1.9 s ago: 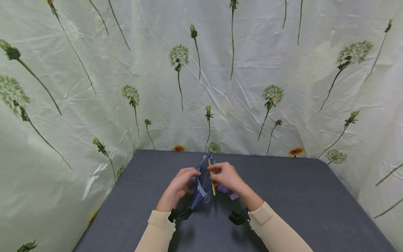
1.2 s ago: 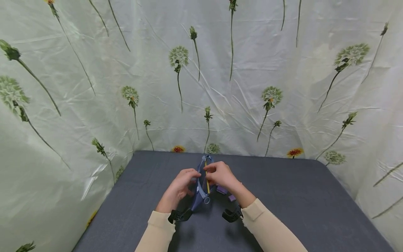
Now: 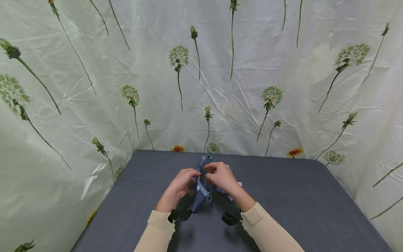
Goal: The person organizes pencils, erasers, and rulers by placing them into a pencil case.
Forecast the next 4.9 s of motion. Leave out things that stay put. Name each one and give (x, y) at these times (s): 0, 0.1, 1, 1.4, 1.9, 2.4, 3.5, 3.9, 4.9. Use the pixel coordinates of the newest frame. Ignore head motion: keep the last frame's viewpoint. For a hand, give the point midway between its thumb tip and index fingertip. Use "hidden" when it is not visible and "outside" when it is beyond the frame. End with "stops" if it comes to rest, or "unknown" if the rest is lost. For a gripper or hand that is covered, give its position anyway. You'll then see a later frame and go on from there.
right hand: (203, 173) (204, 173) (213, 174) (219, 178) (224, 183) (229, 187) (232, 196) (234, 198) (234, 199)

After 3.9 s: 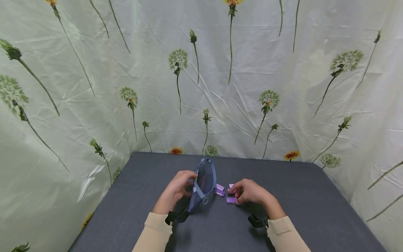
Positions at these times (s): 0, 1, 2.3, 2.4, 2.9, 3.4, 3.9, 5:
purple eraser: (232, 200) (231, 199) (235, 197) (235, 196) (235, 193) (233, 186) (225, 179) (210, 180)
right hand: (232, 200) (232, 201) (237, 200) (237, 199) (236, 196) (234, 189) (226, 182) (210, 181)

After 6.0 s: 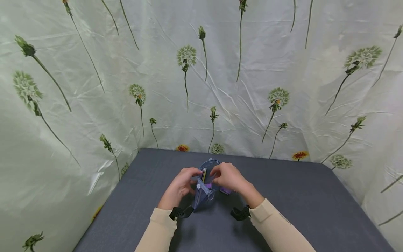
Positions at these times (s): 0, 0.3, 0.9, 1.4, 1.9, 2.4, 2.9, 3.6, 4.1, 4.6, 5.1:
right hand: (210, 180) (214, 177) (227, 178) (235, 185) (238, 190) (238, 192) (237, 193) (238, 194) (237, 192) (237, 190) (236, 187)

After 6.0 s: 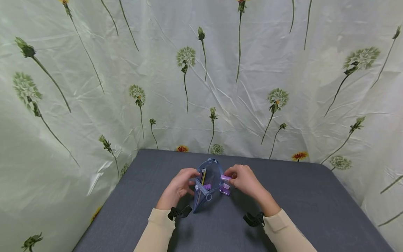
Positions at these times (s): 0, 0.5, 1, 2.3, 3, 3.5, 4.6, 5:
purple eraser: (226, 178) (219, 175) (213, 175) (204, 181) stops
right hand: (226, 179) (219, 176) (213, 176) (210, 176) (216, 176) (221, 178) (224, 192) (223, 194)

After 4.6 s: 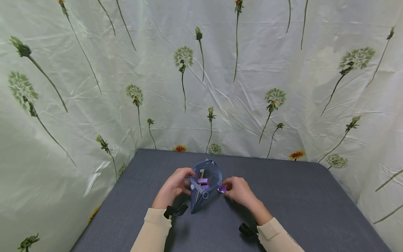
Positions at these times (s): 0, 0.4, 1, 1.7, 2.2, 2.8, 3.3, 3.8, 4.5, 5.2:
purple eraser: (222, 190) (222, 191) (221, 192) (221, 192) (223, 193) (225, 191) (227, 188) (231, 182) (219, 177) (208, 179)
right hand: (222, 191) (221, 194) (221, 195) (221, 195) (223, 195) (225, 194) (227, 191) (231, 185) (219, 180) (208, 181)

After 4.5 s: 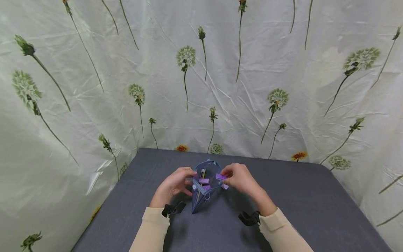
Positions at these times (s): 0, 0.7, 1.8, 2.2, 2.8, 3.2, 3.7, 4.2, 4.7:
purple eraser: (221, 177) (210, 179) hidden hidden hidden hidden hidden hidden hidden
right hand: (221, 181) (210, 182) (208, 179) (212, 177) (220, 177) (222, 180) (221, 185) (222, 189) (223, 191)

